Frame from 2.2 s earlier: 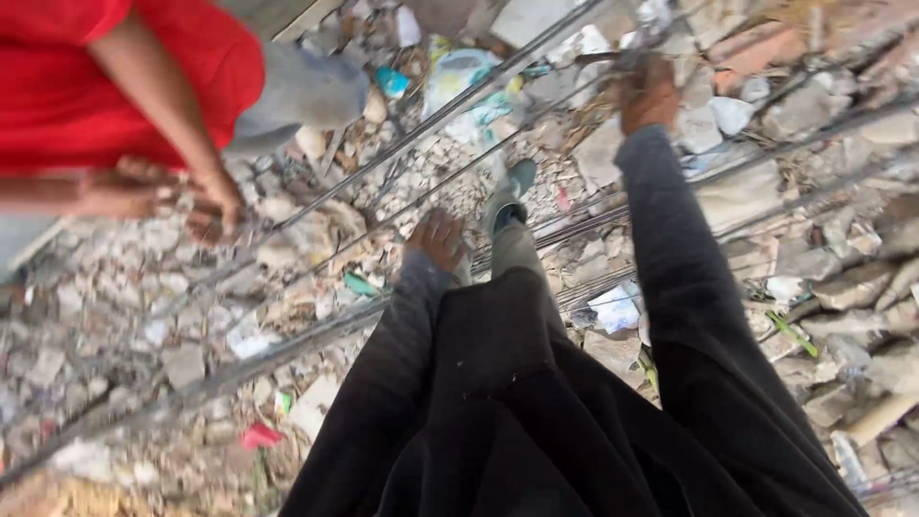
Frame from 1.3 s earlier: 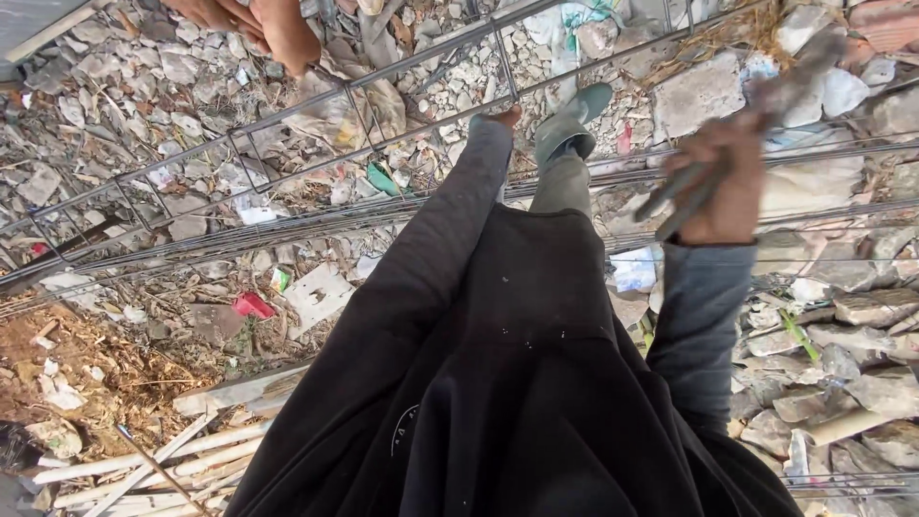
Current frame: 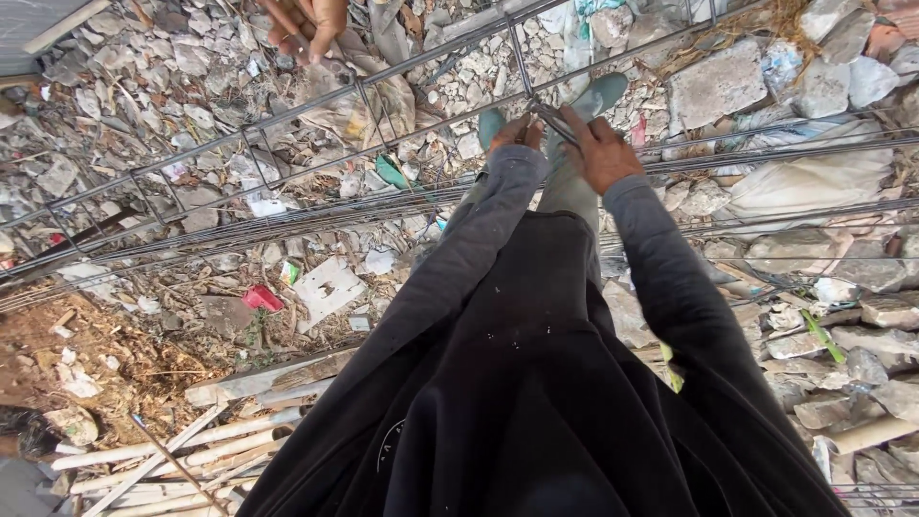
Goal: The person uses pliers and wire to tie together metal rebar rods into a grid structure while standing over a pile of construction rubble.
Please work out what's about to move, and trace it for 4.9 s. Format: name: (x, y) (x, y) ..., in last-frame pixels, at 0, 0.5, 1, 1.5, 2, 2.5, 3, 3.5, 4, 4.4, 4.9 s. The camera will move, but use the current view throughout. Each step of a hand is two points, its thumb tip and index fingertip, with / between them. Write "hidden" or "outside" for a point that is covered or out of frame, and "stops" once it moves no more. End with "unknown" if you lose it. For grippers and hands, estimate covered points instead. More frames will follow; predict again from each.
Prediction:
metal pliers: (559, 125) (566, 115) (561, 117) (565, 95) (551, 133) (575, 132) (582, 127) (578, 124) (574, 106) (635, 88) (579, 179)
left hand: (538, 126)/(532, 117) (572, 144)/(572, 160) (550, 81)/(559, 96) (525, 66)/(546, 75) (538, 83)/(541, 100) (560, 68)/(575, 91) (569, 73)/(582, 96) (580, 73)/(588, 94) (590, 77)/(587, 98) (652, 113)/(631, 86) (559, 246)/(570, 229)
right hand: (564, 146)/(565, 103) (572, 137)/(557, 141) (577, 165)/(593, 125) (595, 112)/(586, 79) (567, 158)/(581, 143) (576, 165)/(603, 146) (581, 155)/(602, 153) (576, 159)/(599, 150) (572, 172)/(573, 160) (565, 190)/(578, 152) (593, 186)/(590, 144)

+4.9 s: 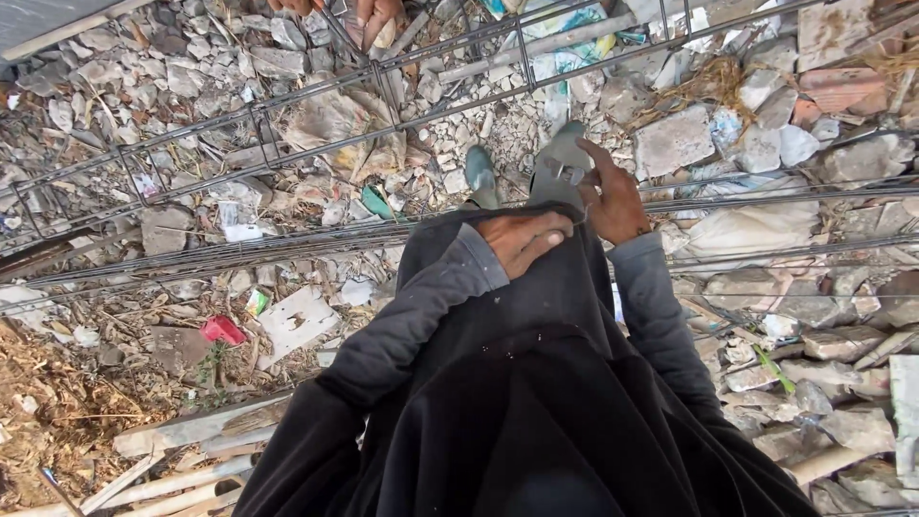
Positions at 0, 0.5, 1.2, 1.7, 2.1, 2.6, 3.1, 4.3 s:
metal pliers: (574, 175) (596, 145) (468, 85) (468, 85) (468, 85) hidden hidden hidden
left hand: (556, 233)/(566, 219) (391, 193)/(406, 178) (340, 196)/(352, 186) (292, 197)/(307, 191) (297, 142)/(301, 132) (392, 95)/(373, 94) (399, 88)/(393, 88) (379, 74)/(377, 90)
right hand: (585, 188)/(583, 150) (612, 118)/(607, 115) (390, 193)/(390, 193) (332, 225)/(324, 221) (404, 192)/(403, 187) (413, 159)/(412, 156) (399, 107)/(395, 106) (397, 97)/(399, 101)

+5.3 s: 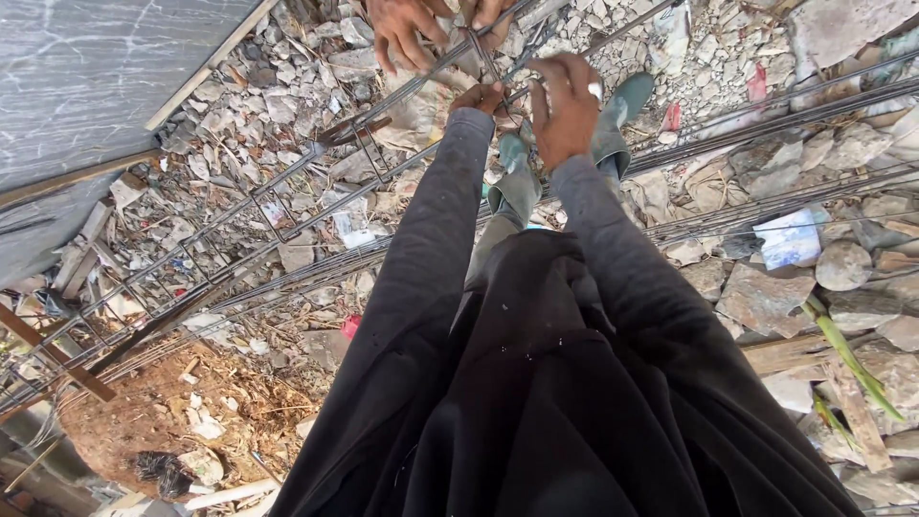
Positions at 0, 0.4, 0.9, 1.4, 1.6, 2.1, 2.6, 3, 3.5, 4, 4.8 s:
metal pliers: hidden hidden hidden hidden outside (832, 87) (525, 185) (516, 177) (504, 155) (546, 152) (539, 134)
left hand: (499, 85)/(503, 91) (501, 93)/(505, 100) (522, 86)/(525, 98) (490, 139)/(489, 130) (482, 156)/(477, 135) (486, 143)/(509, 131) (516, 146)/(515, 144) (504, 148)/(507, 152) (505, 148)/(511, 150) (539, 102)/(548, 107) (558, 104)/(565, 122)
right hand: (535, 89)/(534, 72) (524, 128)/(528, 119) (521, 114)/(534, 114) (759, 7)/outside outside (890, 88)/outside (534, 210)/(529, 176) (531, 198)/(518, 154) (524, 166)/(510, 133) (540, 182)/(556, 164) (558, 178)/(566, 172)

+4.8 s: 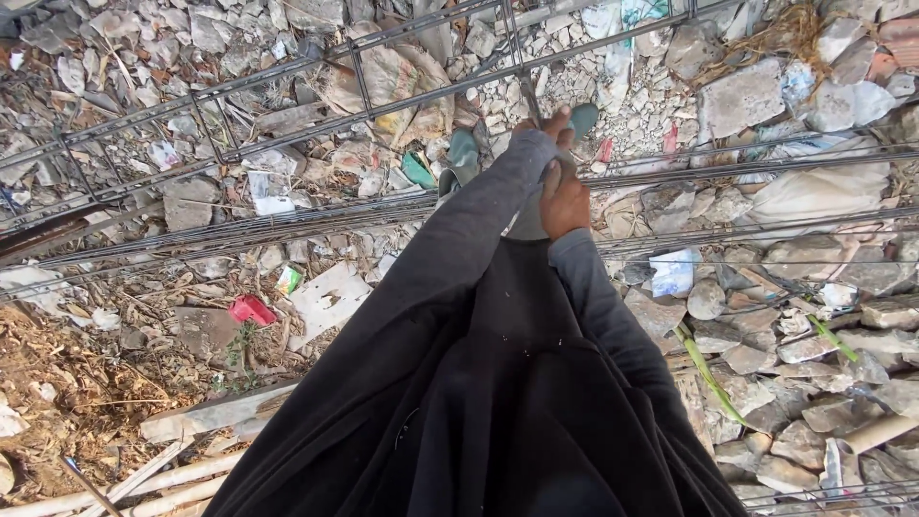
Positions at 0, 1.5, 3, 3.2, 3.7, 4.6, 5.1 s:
metal pliers: (540, 119) (626, 38) (340, 120) (340, 120) (340, 120) hidden hidden
thin tie wire: hidden hidden (298, 260) (281, 290) (218, 364) (206, 367) (226, 357)
left hand: (556, 99)/(554, 120) (395, 137)/(395, 125) (134, 329)/(121, 311) (110, 326)/(94, 317) (54, 360)/(46, 354) stops
right hand: (551, 166)/(554, 164) (618, 42)/(635, 7) (308, 258)/(302, 257) (291, 290)/(286, 285) (243, 366)/(217, 370) (222, 367)/(206, 372) (246, 358)/(234, 361)

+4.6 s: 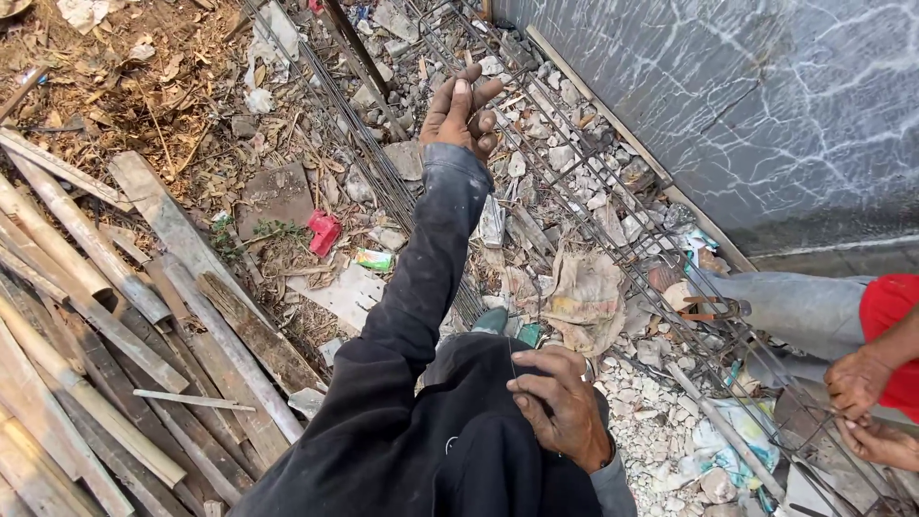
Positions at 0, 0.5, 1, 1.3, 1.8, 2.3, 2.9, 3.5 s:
thin tie wire: (513, 365) (502, 361) (523, 384) (519, 381) (524, 354) (539, 324) (591, 279) (593, 285)
left hand: (458, 86)/(466, 69) (435, 68)/(445, 52) (440, 62)/(457, 51) (439, 60)/(456, 50) (461, 56)/(479, 51) (427, 37)/(448, 22) (583, 228)/(603, 211) (611, 251)/(619, 253)
right hand: (515, 389)/(515, 376) (511, 398)/(510, 387) (529, 396)/(524, 406) (520, 392)/(519, 399) (534, 380)/(538, 366) (543, 358)/(546, 336) (589, 301)/(572, 296) (591, 318)/(592, 290)

